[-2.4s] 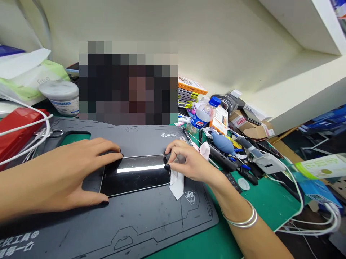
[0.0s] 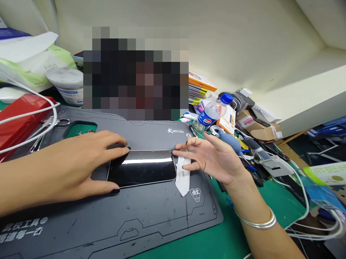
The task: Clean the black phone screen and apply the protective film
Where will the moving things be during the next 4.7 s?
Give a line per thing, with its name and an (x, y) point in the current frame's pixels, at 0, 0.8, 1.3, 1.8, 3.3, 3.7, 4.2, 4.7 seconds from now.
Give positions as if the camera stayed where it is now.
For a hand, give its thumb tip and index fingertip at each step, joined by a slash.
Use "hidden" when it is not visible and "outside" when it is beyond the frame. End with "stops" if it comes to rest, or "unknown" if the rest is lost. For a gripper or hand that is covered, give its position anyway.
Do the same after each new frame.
left hand: (117, 178)/(127, 158) (115, 180)/(127, 160) (116, 181)/(127, 159) (116, 177)/(128, 157) (108, 152)/(120, 136) (115, 157)/(128, 142) (120, 159)/(131, 146) (121, 162)/(133, 149)
right hand: (200, 132)/(191, 145) (203, 134)/(188, 145) (200, 133)/(190, 144) (206, 127)/(194, 138) (188, 124)/(182, 141) (188, 129)/(184, 138) (177, 109)/(176, 113) (178, 108)/(179, 111)

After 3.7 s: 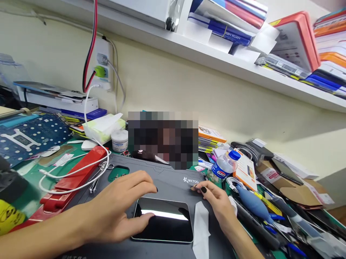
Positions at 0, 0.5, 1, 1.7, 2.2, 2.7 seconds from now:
small yellow cartoon-shaped bottle: (9, 217) (9, 217) (9, 217) (9, 217) (9, 217) (17, 216)
left hand: (145, 205)/(156, 193) (146, 207)/(156, 196) (145, 210)/(156, 199) (150, 192)/(149, 196) unknown
right hand: (198, 183)/(196, 190) (189, 160)/(187, 162) (190, 158)/(190, 160) (191, 159)/(199, 177) (181, 166)/(184, 169) (179, 169)/(180, 165)

